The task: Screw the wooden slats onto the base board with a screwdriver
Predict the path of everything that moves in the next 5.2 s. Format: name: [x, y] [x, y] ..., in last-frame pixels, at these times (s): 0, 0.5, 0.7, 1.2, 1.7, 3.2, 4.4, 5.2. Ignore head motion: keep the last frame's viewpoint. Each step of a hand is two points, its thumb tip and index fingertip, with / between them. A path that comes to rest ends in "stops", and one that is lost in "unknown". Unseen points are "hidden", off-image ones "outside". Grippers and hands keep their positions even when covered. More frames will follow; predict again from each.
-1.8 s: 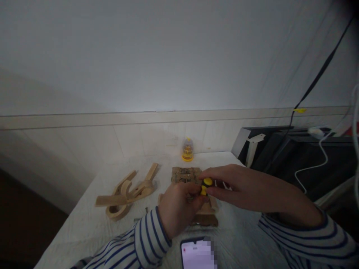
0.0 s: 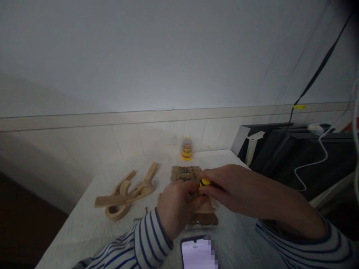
left hand: [205, 197]/[204, 194] [205, 196]/[203, 199] [204, 197]/[201, 198] [204, 197]/[202, 199] [206, 197]/[205, 201] [205, 198]/[202, 201] [204, 198]/[201, 196] [205, 198]/[205, 202]
right hand: [204, 189]/[211, 194] [209, 191]/[201, 194] [209, 189]/[200, 194] [210, 189]/[204, 195] [209, 190]/[209, 196] [211, 191]/[202, 193] [209, 191]/[207, 195] [211, 192]/[210, 199]

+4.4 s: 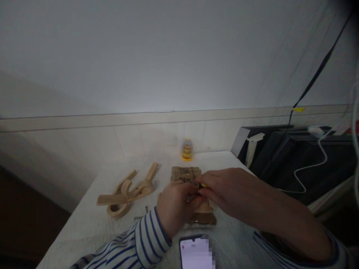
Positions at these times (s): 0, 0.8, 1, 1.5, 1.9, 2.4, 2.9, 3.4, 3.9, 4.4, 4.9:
left hand: [203, 198]/[200, 196] [203, 198]/[204, 202] [203, 198]/[204, 203] [204, 198]/[204, 203] [202, 197]/[201, 196] [202, 197]/[201, 199] [204, 198]/[204, 201] [203, 197]/[204, 203] [203, 199]/[204, 197] [202, 197]/[200, 201] [205, 197]/[202, 202]

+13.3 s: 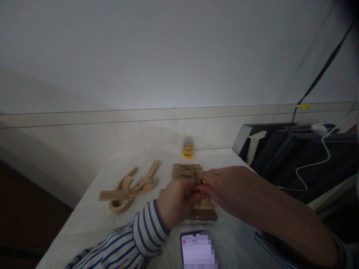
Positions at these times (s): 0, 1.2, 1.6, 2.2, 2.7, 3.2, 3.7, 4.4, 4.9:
left hand: [206, 195]/[206, 198] [206, 193]/[205, 196] [206, 193]/[208, 196] [206, 194]/[209, 199] [205, 195]/[205, 191] [205, 194]/[205, 193] [206, 194]/[209, 196] [206, 194]/[211, 198] [204, 194]/[205, 191]

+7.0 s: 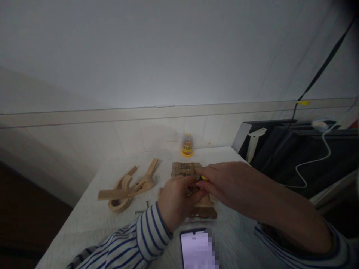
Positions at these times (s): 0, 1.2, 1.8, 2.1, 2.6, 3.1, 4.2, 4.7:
left hand: [204, 191]/[202, 188] [206, 192]/[209, 197] [204, 193]/[203, 188] [202, 191]/[202, 191] [205, 192]/[207, 192] [205, 192]/[208, 196] [205, 192]/[205, 192] [205, 192]/[210, 191]

